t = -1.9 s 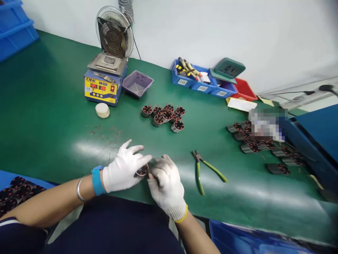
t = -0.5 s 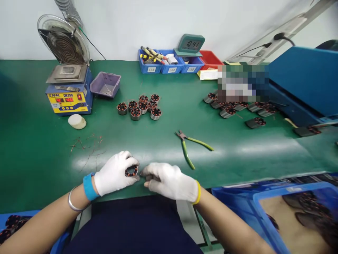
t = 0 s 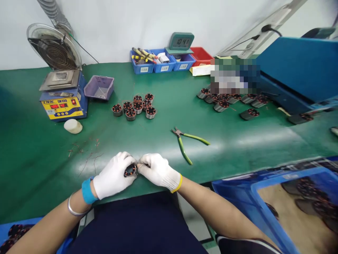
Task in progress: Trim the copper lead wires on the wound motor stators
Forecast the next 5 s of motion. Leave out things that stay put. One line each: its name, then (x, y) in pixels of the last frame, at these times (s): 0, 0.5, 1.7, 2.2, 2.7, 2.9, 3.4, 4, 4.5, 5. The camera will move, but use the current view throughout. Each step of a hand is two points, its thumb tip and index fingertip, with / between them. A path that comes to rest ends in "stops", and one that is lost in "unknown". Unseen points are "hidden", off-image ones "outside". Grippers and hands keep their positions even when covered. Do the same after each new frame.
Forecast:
copper-wound motor stator: (130, 170) (132, 166) (128, 172) (129, 165) (133, 174) (133, 176) (131, 170) (120, 167) (115, 163) (122, 164)
left hand: (132, 173)/(135, 168) (135, 168)/(136, 170) (131, 180)/(129, 170) (130, 186)/(130, 166) (131, 173)/(135, 170) (114, 168)/(114, 171) (130, 179)/(134, 159) (118, 173)/(126, 160) (113, 166)/(109, 141) (125, 168)/(121, 140)
right hand: (138, 166)/(141, 173) (141, 166)/(144, 171) (137, 170)/(139, 172) (138, 164)/(144, 169) (141, 166)/(144, 171) (137, 161)/(142, 167) (143, 166)/(144, 163) (167, 153)/(163, 154) (131, 189)/(124, 163) (131, 137)/(132, 144)

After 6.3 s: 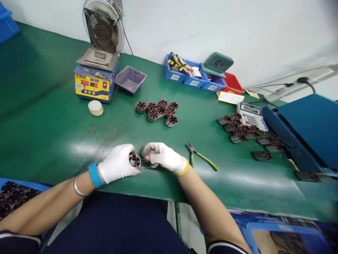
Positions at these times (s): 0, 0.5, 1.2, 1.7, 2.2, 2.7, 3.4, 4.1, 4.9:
copper-wound motor stator: (135, 162) (135, 161) (134, 160) (135, 162) (135, 162) (135, 163) (134, 163) (142, 182) (137, 186)
left hand: (139, 168)/(133, 158) (139, 166)/(133, 157) (138, 168)/(132, 157) (139, 170)/(135, 158) (139, 170)/(135, 158) (140, 171)/(137, 160) (138, 171)/(139, 155) (134, 199)/(129, 200) (142, 199)/(141, 188)
right hand: (147, 160)/(145, 155) (142, 153)/(139, 149) (141, 144)/(137, 134) (147, 173)/(143, 165) (144, 167)/(144, 155) (146, 171)/(142, 150) (145, 167)/(143, 166) (152, 178)/(154, 182) (149, 185)/(151, 189)

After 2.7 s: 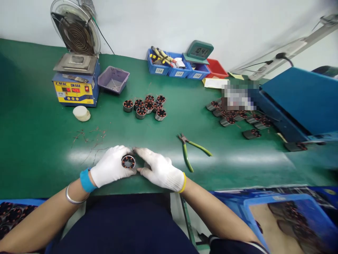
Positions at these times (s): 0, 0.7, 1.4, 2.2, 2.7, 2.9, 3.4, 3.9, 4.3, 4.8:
copper-wound motor stator: (128, 162) (128, 163) (135, 180) (129, 185) (134, 172) (134, 166) (129, 164) stops
left hand: (135, 169)/(130, 159) (133, 170)/(132, 153) (127, 198)/(123, 200) (134, 196)/(133, 186) (135, 181)/(131, 173) (136, 173)/(134, 166) (126, 170)/(128, 166) (134, 170)/(128, 164) (131, 169)/(130, 166) (130, 170)/(130, 166)
right hand: (140, 169)/(134, 149) (139, 165)/(137, 164) (144, 175)/(147, 178) (142, 181)/(144, 185) (148, 172)/(148, 176) (145, 168)/(144, 173) (155, 166)/(154, 158) (135, 171)/(135, 158) (136, 174)/(146, 162) (143, 184)/(147, 181)

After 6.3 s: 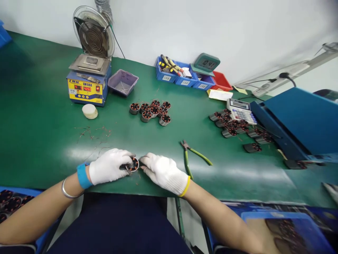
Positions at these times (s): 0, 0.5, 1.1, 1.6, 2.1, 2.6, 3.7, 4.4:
copper-wound motor stator: (132, 165) (131, 165) (138, 164) (133, 171) (127, 171) (129, 170) (131, 168) (136, 173)
left hand: (132, 171)/(131, 167) (131, 171)/(131, 167) (137, 186)/(141, 168) (134, 171)/(136, 167) (130, 166)/(130, 167) (127, 180)/(135, 167) (130, 180)/(132, 172) (136, 176)/(133, 176)
right hand: (143, 166)/(141, 162) (141, 165)/(139, 164) (148, 168)/(150, 173) unknown

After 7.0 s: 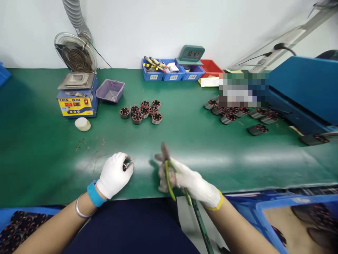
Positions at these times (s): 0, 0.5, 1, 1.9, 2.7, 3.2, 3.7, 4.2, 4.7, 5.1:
copper-wound motor stator: (127, 165) (128, 165) (128, 164) (125, 171) (124, 170) (119, 167) (122, 161) (124, 161) (122, 161) (115, 169)
green-handled wire cutters: (170, 171) (151, 180) (152, 176) (163, 172) (172, 158) (171, 161) (170, 161) (164, 163) (146, 180) (144, 168)
left hand: (129, 163)/(128, 163) (129, 164)/(128, 164) (129, 163)/(128, 164) (121, 174)/(129, 171) (123, 172)/(126, 165) (124, 172)/(119, 164) (125, 163)/(125, 165) (127, 160)/(126, 164) (127, 159)/(126, 163) (119, 150)/(118, 148)
right hand: (169, 178)/(158, 157) (150, 187)/(140, 177) (150, 184)/(140, 175) (159, 174)/(151, 163) (138, 172)/(140, 158) (166, 161)/(166, 152) (178, 170)/(175, 154) (159, 174)/(156, 156) (142, 192)/(135, 177) (147, 180)/(144, 160)

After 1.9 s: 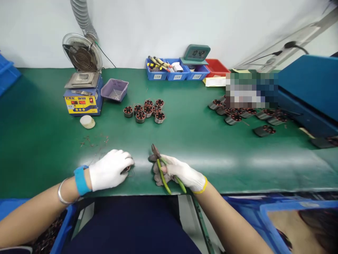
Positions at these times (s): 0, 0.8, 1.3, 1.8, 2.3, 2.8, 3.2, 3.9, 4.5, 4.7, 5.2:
copper-wound motor stator: (127, 167) (126, 166) (121, 163) (124, 158) (126, 157) (125, 157) (118, 165) (181, 138) (245, 126) stops
green-handled wire cutters: (164, 169) (174, 156) (172, 159) (172, 159) (166, 160) (148, 177) (145, 165) stops
left hand: (124, 170)/(131, 167) (125, 168)/(129, 162) (126, 168)/(122, 161) (127, 159)/(128, 161) (129, 157)/(128, 160) (129, 156)/(128, 159) (122, 146)/(121, 145) (118, 142)/(115, 140) unknown
right hand: (161, 170)/(153, 160) (139, 169)/(142, 155) (167, 158)/(168, 149) (180, 167)/(177, 152) (161, 171)/(158, 153) (144, 187)/(137, 173) (148, 177)/(146, 158) (177, 143)/(182, 134) (199, 119)/(217, 114) (190, 117)/(201, 108) (176, 115)/(179, 105)

